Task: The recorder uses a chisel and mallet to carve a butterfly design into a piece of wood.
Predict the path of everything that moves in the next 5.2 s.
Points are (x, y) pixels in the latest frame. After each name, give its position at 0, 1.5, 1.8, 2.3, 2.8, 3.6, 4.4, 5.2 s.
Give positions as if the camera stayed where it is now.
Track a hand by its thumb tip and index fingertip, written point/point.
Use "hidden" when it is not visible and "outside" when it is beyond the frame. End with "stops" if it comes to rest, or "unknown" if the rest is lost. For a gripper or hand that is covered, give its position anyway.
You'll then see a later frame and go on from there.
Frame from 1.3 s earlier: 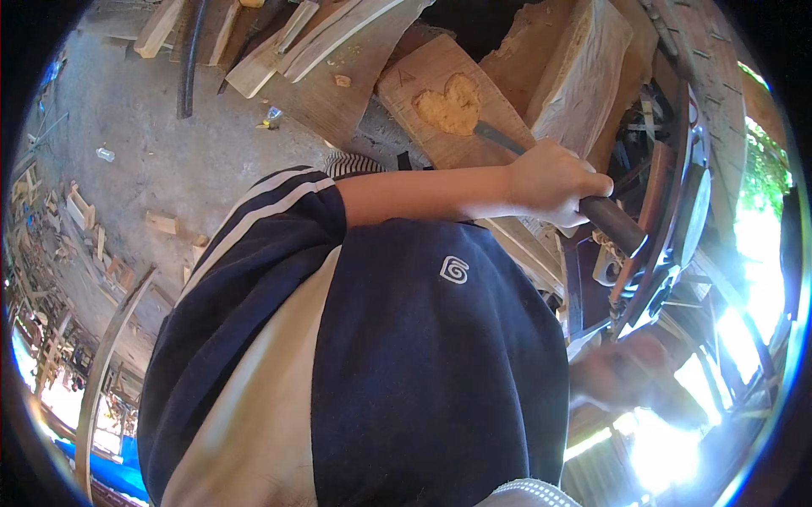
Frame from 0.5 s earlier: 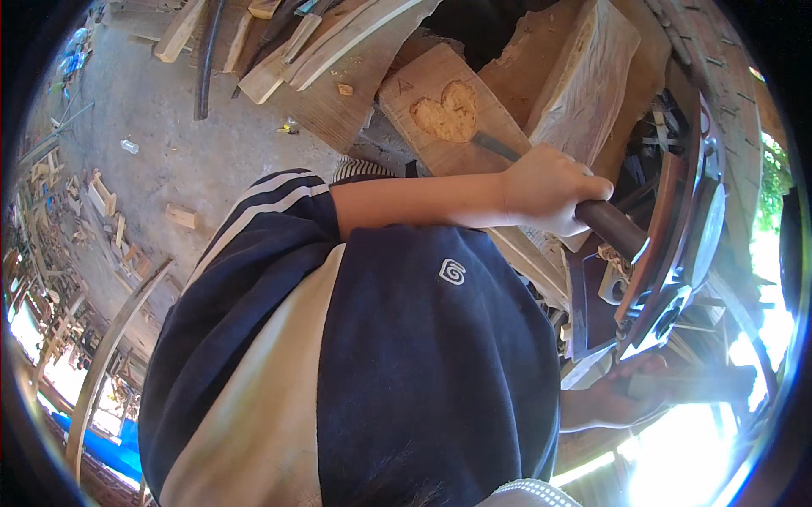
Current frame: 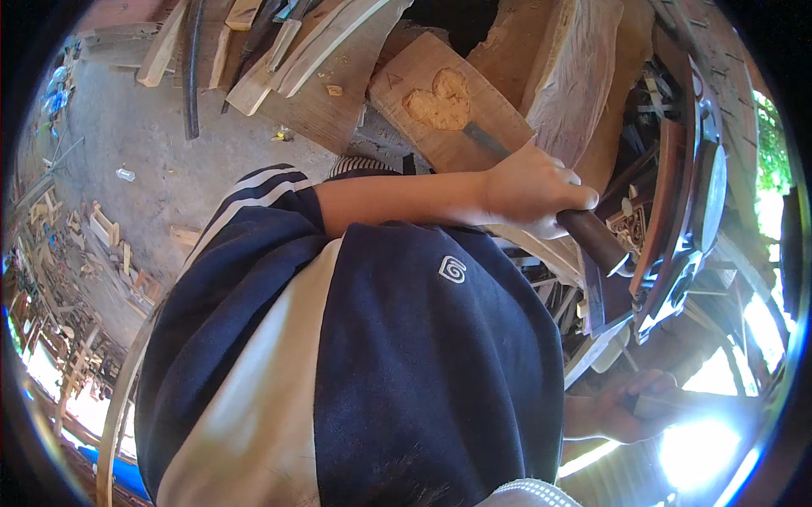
chisel with dark wooden handle: (553, 203) (528, 219) (536, 218) (537, 205) (544, 190) (533, 177) (535, 194) (526, 178)
pale wooden block mallet: (695, 408) (602, 468) (612, 437) (607, 279) (658, 363) (677, 364) (623, 302) (607, 268)
left hand: (565, 228)/(579, 206) (536, 251)/(551, 234) (543, 247)/(554, 233) (552, 229)/(562, 214) (555, 213)/(565, 195) (550, 194)/(558, 180) (544, 221)/(555, 210) (539, 200)/(552, 189)
right hand: (679, 416)/(698, 380) (556, 372)/(578, 349) (578, 384)/(599, 366) (580, 319)/(577, 316) (601, 326)/(614, 316) (654, 367)/(643, 346) (615, 342)/(614, 324) (573, 295)/(571, 296)

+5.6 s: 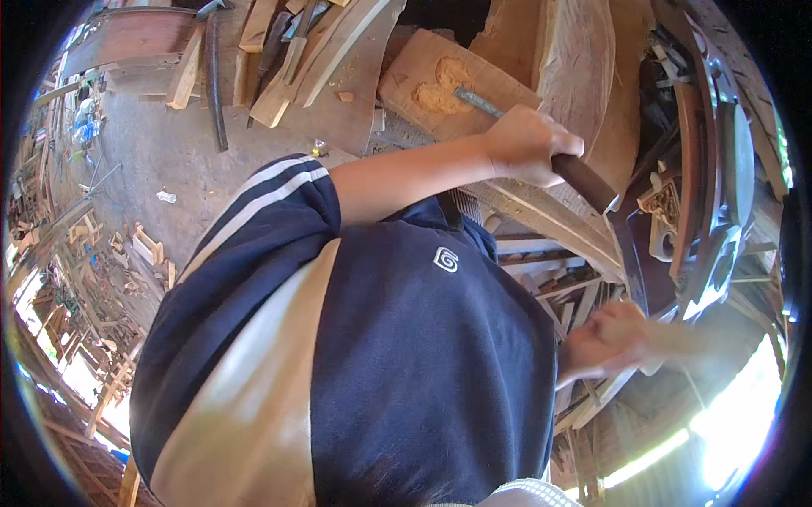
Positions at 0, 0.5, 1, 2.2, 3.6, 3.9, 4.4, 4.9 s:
chisel with dark wooden handle: (543, 151) (535, 146) (525, 145) (555, 149) (545, 126) (536, 119) (561, 143) (558, 139)
pale wooden block mallet: (685, 342) (599, 223) (609, 234) (672, 392) (694, 307) (655, 233) (697, 268) (705, 347)
left hand: (561, 172)/(566, 159) (554, 170)/(558, 159) (546, 167)/(553, 158) (578, 174)/(581, 162) (574, 148)/(572, 137) (562, 134)/(561, 126) (580, 166)/(588, 155) (577, 164)/(587, 150)
right hand: (613, 304)/(611, 280) (596, 280)/(612, 274) (571, 266)/(585, 258) (631, 286)/(646, 287) (648, 260)/(652, 264) (632, 246)/(634, 246) (682, 280)/(677, 261) (688, 320)/(686, 305)

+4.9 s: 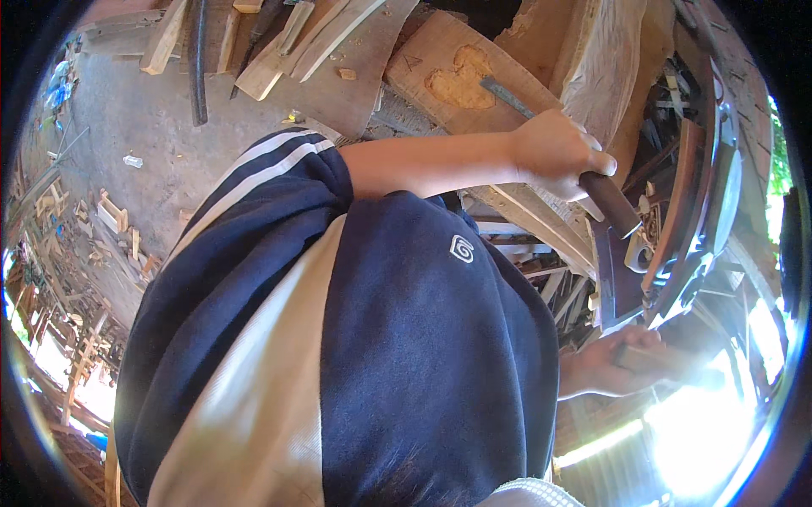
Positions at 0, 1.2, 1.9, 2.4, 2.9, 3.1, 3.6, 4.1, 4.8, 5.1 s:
chisel with dark wooden handle: (568, 157) (556, 147) (549, 143) (547, 130) (553, 122) (552, 119) (549, 119) (535, 148) outside (544, 127)
pale wooden block mallet: (670, 368) (633, 341) (627, 295) (618, 226) (662, 309) (637, 234) (664, 315) (665, 222) (592, 117) (621, 165)
left hand: (582, 185)/(595, 175) (570, 171)/(578, 162) (565, 165)/(573, 157) (564, 155)/(571, 148) (576, 141)/(576, 133) (573, 138)/(575, 129) (569, 138)/(573, 130) (547, 172)/(555, 161) outside (560, 149)/(566, 139)
right hand: (658, 342)/(658, 327) (622, 302)/(621, 297) (613, 282)/(603, 271) (612, 244)/(603, 245) (643, 277)/(635, 266) (626, 246)/(609, 244) (652, 262)/(647, 252) (657, 234)/(647, 219) (588, 129)/(582, 115) (606, 178)/(604, 164)

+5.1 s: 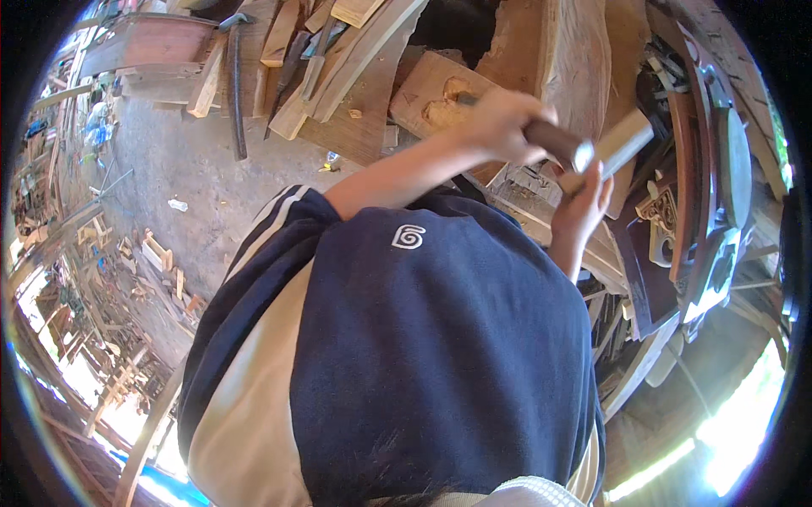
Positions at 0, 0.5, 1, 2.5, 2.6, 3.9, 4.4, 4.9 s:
chisel with dark wooden handle: (523, 127) (537, 144) (539, 143) (521, 137) (521, 138) (535, 144) (540, 130) (537, 131)
pale wooden block mallet: (612, 150) (644, 223) (696, 301) (584, 208) (578, 214) (675, 262) (673, 242) (665, 228)
left hand: (543, 143)/(545, 132) (553, 166)/(560, 150) (558, 161)/(561, 148) (544, 153)/(550, 146) (543, 154)/(549, 148) (554, 168)/(557, 153) (557, 154)/(561, 139) (560, 155)/(560, 144)
right hand: (599, 165)/(598, 155) (641, 232)/(636, 220) (686, 305)/(685, 283) (610, 243)/(609, 234) (581, 234)/(584, 228) (659, 274)/(662, 256) (662, 261)/(663, 242) (648, 251)/(657, 225)

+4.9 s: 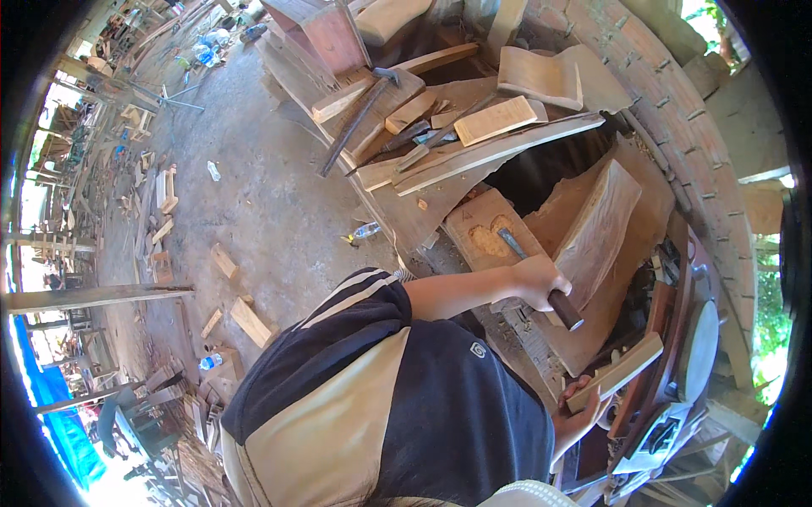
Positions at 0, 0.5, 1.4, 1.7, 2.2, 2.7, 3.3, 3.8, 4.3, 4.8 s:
pale wooden block mallet: (617, 373) (613, 365) (601, 355) (599, 353) (598, 354) (599, 351) (585, 330) (605, 348) (646, 402) (582, 320)
left hand: (552, 305)/(555, 297) (550, 301)/(555, 292) (548, 302)/(553, 294) (548, 302)/(552, 294) (546, 303)/(551, 296) (554, 301)/(558, 292) (548, 302)/(549, 297) (554, 297)/(552, 290) (563, 288)/(561, 281) (561, 288)/(560, 281)
right hand: (598, 386)/(611, 372) (598, 374)/(606, 366) (585, 368)/(593, 358) (589, 364)/(590, 361) (585, 366)/(586, 362) (586, 366)/(589, 357) (585, 357)/(594, 351) (586, 369)/(596, 365) (614, 382)/(623, 375) (594, 354)/(610, 353)

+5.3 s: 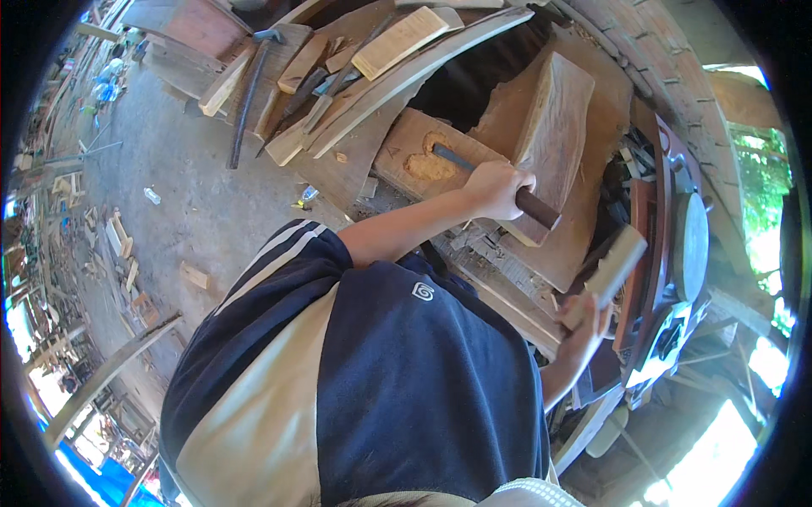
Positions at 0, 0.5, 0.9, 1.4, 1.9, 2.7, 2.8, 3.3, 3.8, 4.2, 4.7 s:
chisel with dark wooden handle: (504, 188) (471, 157) (426, 122) (358, 108) (378, 151) (377, 162) (377, 162) (375, 163) (376, 161) (377, 164) (387, 167)
pale wooden block mallet: (606, 276) (561, 230) (551, 215) (536, 211) (543, 198) (543, 198) (543, 198) (543, 198) (543, 198) (543, 198) (539, 190)
left hand: (519, 203)/(522, 194) (498, 170)/(489, 165) (459, 134)/(448, 134) (370, 84)/(365, 107) (403, 144)/(393, 153) (402, 157)/(393, 156) (401, 158)/(392, 156) (400, 157)/(392, 156) (400, 157)/(392, 155) (402, 156)/(393, 151) (411, 162)/(400, 158)
right hand: (591, 297)/(594, 290) (546, 245)/(543, 244) (529, 232)/(547, 241) (512, 233)/(546, 232) (446, 151)/(447, 132) (434, 146)/(431, 137) (435, 149)/(433, 139) (445, 123)/(446, 120) (434, 148)/(433, 143) (448, 138)/(442, 128) (531, 167)/(539, 156)

